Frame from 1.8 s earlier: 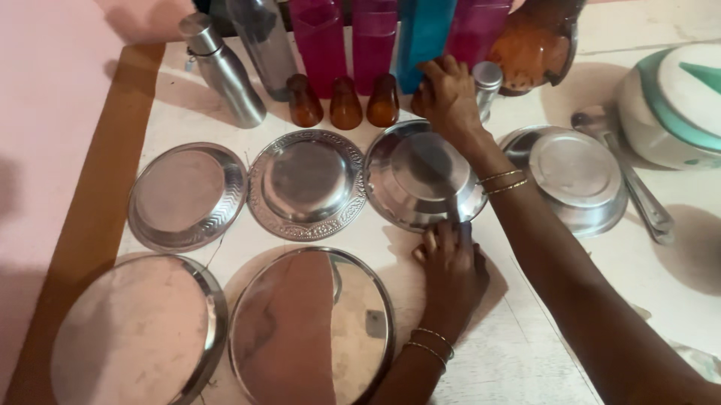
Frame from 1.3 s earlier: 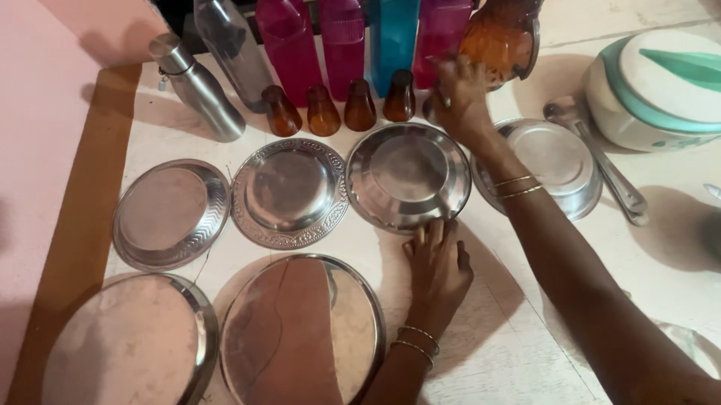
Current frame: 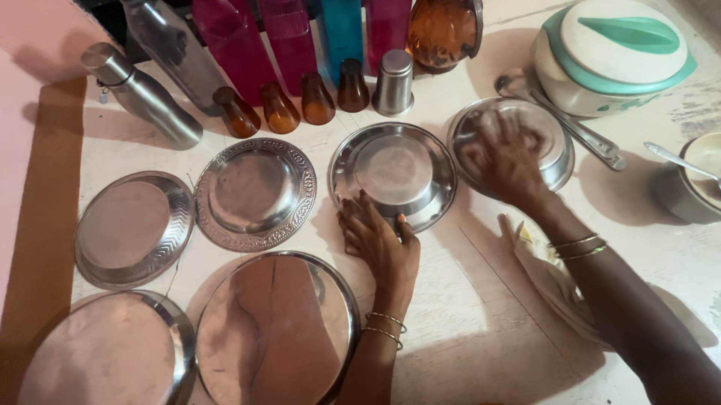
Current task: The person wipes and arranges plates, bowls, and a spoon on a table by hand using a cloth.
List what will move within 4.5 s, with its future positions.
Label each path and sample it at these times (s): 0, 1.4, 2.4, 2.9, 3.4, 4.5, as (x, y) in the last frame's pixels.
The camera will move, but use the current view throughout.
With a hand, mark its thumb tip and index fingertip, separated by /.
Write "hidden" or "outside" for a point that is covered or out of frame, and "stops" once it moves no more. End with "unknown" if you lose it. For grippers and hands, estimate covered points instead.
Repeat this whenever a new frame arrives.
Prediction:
deep steel bowl: (511, 146) (501, 148) (495, 142) stops
shallow plain steel bowl: (392, 178) (380, 173) (386, 166) stops
left hand: (401, 218)/(359, 191) (395, 231)/(380, 183) (374, 227)/(330, 202) (366, 226)/(317, 207) (365, 218)/(312, 212) (376, 212)/(321, 205)
right hand: (464, 156)/(474, 150) (453, 182)/(444, 156) (338, 202)/(319, 197) (365, 225)/(337, 207) (300, 174)/(284, 167) (189, 191)/(182, 181)

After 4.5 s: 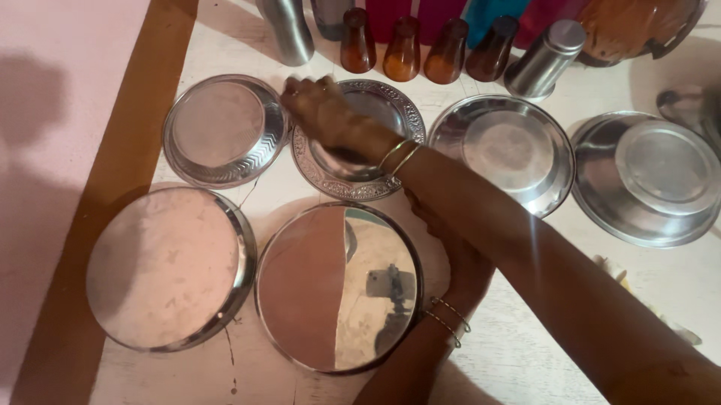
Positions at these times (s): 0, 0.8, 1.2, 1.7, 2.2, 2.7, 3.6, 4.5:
large flat steel plate: (171, 268) (171, 268) (171, 268) (168, 263) (187, 250) stops
left hand: (482, 209)/(424, 180) (492, 216)/(438, 180) (501, 220)/(451, 181) (505, 224)/(458, 182) (500, 225)/(453, 183) (501, 223)/(454, 180) (488, 212)/(439, 172) (473, 218)/(457, 175)
right hand: (291, 115)/(286, 102) (287, 147)/(277, 139) (221, 276)/(187, 250) (233, 288)/(198, 258) (263, 193)/(250, 153) (277, 175)/(266, 138) (397, 164)/(395, 120) (533, 235)/(548, 170)

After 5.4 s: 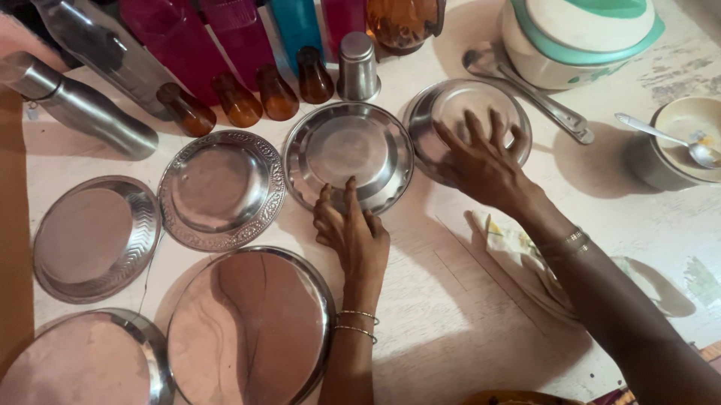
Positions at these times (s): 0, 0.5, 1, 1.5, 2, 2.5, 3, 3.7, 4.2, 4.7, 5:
steel serving ladle: (532, 94) (532, 94) (532, 94) (526, 88) (521, 93) (408, 173) (376, 184) (414, 187) (402, 187) (416, 174) (418, 176)
steel serving spoon: (536, 101) (536, 101) (536, 101) (531, 93) (527, 98) (412, 182) (377, 195) (425, 210) (427, 242) stops
off-white cloth: (552, 268) (552, 268) (552, 268) (552, 268) (552, 268) (552, 268) (552, 268) (552, 268) (552, 268) (499, 188) (434, 142)
left hand: (370, 216)/(351, 178) (370, 219)/(350, 180) (368, 219)/(350, 179) (364, 218)/(351, 181) (366, 216)/(352, 180) (377, 206)/(377, 185) (386, 205)/(371, 189) (421, 217)/(414, 189) (402, 209)/(407, 208) (414, 207)/(421, 196) (412, 208)/(415, 189)
right hand: (436, 173)/(436, 124) (354, 71)/(348, 39) (380, 71)/(353, 42) (551, 100)/(547, 90) (532, 125)/(545, 113) (444, 205)/(435, 201) (404, 229)/(406, 203) (429, 250)/(431, 203) (475, 298)/(459, 237) (497, 209)/(475, 172) (415, 121)/(412, 103)

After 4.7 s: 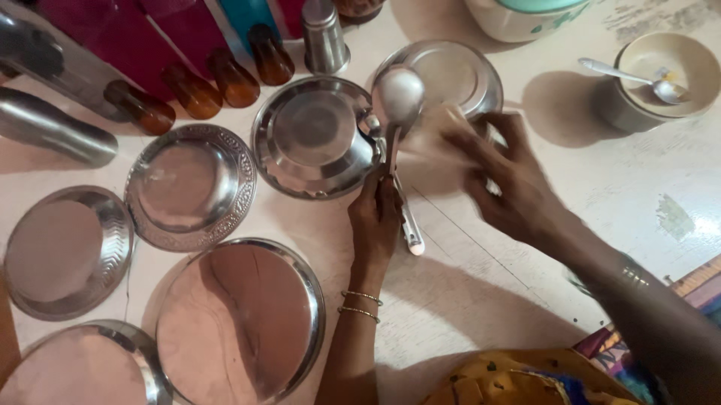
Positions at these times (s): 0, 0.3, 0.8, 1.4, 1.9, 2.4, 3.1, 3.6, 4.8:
steel serving ladle: (392, 146) (393, 148) (385, 149) (364, 166) (360, 167) (346, 157) (363, 177) (347, 218) (333, 203)
off-white cloth: (473, 152) (402, 113) (390, 102) (355, 124) (341, 110) (348, 165) (344, 166) (396, 239) (485, 200)
left hand: (392, 180)/(399, 168) (390, 181)/(391, 162) (382, 178)/(379, 160) (354, 178)/(383, 181) (354, 179)/(383, 190) (342, 187)/(364, 175) (316, 200)/(342, 171) (296, 191)/(312, 180) (301, 190)/(335, 190)
right hand: (474, 174)/(448, 137) (383, 89)/(378, 70) (378, 93)/(373, 63) (363, 125)/(344, 109) (350, 108)/(333, 88) (369, 152)/(351, 132) (358, 168)/(345, 153) (391, 244)/(378, 228) (379, 236)/(371, 237)

